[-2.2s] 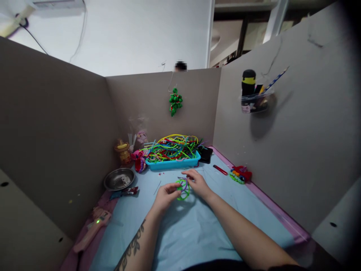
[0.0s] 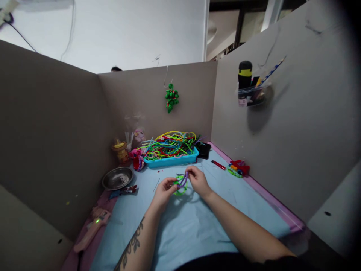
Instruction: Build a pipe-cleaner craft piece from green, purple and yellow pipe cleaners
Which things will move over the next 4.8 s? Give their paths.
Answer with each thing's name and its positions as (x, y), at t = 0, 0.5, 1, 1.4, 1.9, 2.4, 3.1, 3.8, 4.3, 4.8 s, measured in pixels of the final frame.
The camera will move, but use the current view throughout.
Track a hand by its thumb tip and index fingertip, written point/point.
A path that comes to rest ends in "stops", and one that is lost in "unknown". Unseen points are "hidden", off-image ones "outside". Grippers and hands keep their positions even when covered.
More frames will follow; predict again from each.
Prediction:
green and purple pipe-cleaner piece: (180, 184) (177, 180) (171, 176) (171, 179) (176, 180) stops
left hand: (179, 186)/(177, 181) (176, 184)/(173, 179) (170, 180)/(166, 175) (171, 180)/(167, 176) (174, 182)/(172, 177) (176, 183)/(174, 179) (177, 184)/(174, 179) (175, 182)/(170, 173) stops
right hand: (189, 173)/(185, 174) (181, 180)/(178, 180) (175, 190)/(170, 184) (172, 209)/(169, 213) (179, 181)/(175, 179) (179, 180)/(179, 179) (178, 182)/(176, 183) (179, 181)/(177, 179) (175, 187)/(174, 187) (180, 178)/(180, 176)

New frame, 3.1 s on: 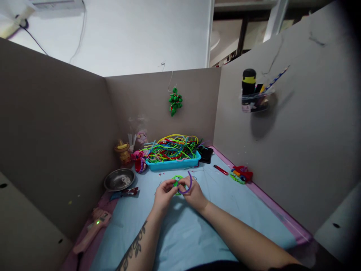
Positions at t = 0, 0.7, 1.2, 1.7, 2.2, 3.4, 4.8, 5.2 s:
left hand: (179, 188)/(176, 182) (177, 186)/(172, 176) (175, 184)/(171, 176) (177, 185)/(172, 175) (176, 184)/(169, 178) (172, 183)/(170, 179) (179, 188)/(177, 181) (175, 185)/(173, 179)
right hand: (180, 186)/(178, 186) (181, 184)/(179, 182) (177, 190)/(177, 191) (182, 182)/(182, 179) (179, 187)/(178, 189) (182, 178)/(184, 184) (179, 182)/(180, 188) (186, 176)/(185, 179)

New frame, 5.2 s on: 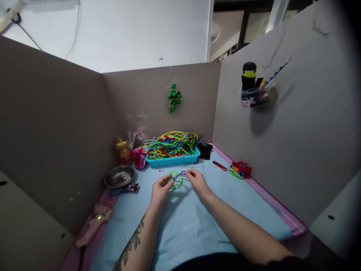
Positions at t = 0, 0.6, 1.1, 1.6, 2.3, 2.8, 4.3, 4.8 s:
right hand: (185, 172)/(184, 175) (187, 172)/(184, 172) (180, 180)/(178, 177) (178, 189)/(178, 167) (174, 212)/(169, 218) (179, 180)/(178, 181) (179, 181)/(177, 180) (178, 185)/(177, 187)

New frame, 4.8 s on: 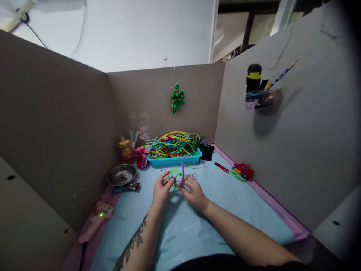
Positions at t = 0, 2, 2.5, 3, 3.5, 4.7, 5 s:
left hand: (174, 179)/(170, 172) (171, 180)/(160, 174) (170, 180)/(159, 173) (170, 179)/(159, 171) (177, 181)/(165, 168) (178, 186)/(174, 175) (180, 186)/(179, 182)

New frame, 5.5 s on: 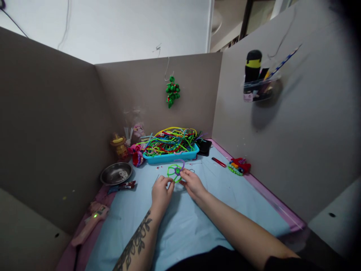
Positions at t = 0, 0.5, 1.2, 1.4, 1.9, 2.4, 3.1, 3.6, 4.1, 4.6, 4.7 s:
green and purple pipe-cleaner piece: (176, 172) (177, 172) (175, 176) (176, 177) (175, 178) (175, 179) (168, 174) stops
left hand: (173, 182)/(174, 182) (173, 181)/(172, 178) (170, 179)/(168, 169) (173, 180)/(173, 172) (175, 180)/(173, 174) (176, 181)/(172, 174) (169, 177)/(165, 170) stops
right hand: (180, 172)/(183, 177) (181, 172)/(183, 176) (178, 176)/(179, 180) (176, 177)/(178, 181) (177, 177)/(177, 176) (177, 175)/(177, 174) (221, 191)/(196, 185) (206, 188)/(205, 200) (207, 191)/(205, 202) (208, 197)/(204, 206) (207, 197)/(203, 205)

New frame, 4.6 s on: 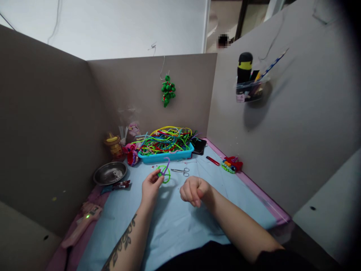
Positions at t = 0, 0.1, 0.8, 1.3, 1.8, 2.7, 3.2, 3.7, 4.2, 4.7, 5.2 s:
green and purple pipe-cleaner piece: (164, 173) (164, 173) (171, 178) (173, 179) (171, 178) (167, 177) (164, 176) (167, 176) stops
left hand: (165, 176)/(161, 170) (165, 176)/(161, 170) (170, 180)/(168, 174) (171, 182)/(170, 175) (171, 182)/(170, 175) (167, 178)/(164, 172) (163, 176)/(161, 170) (167, 178)/(164, 171) stops
right hand: (200, 194)/(197, 203) (200, 194)/(196, 202) (182, 168)/(178, 165) (182, 168)/(179, 168) (178, 171)/(178, 171) (171, 179)/(168, 178) (171, 189)/(165, 184) (171, 176)/(170, 177) (171, 177)/(169, 176) (171, 178)/(168, 177) (171, 178)/(171, 181)

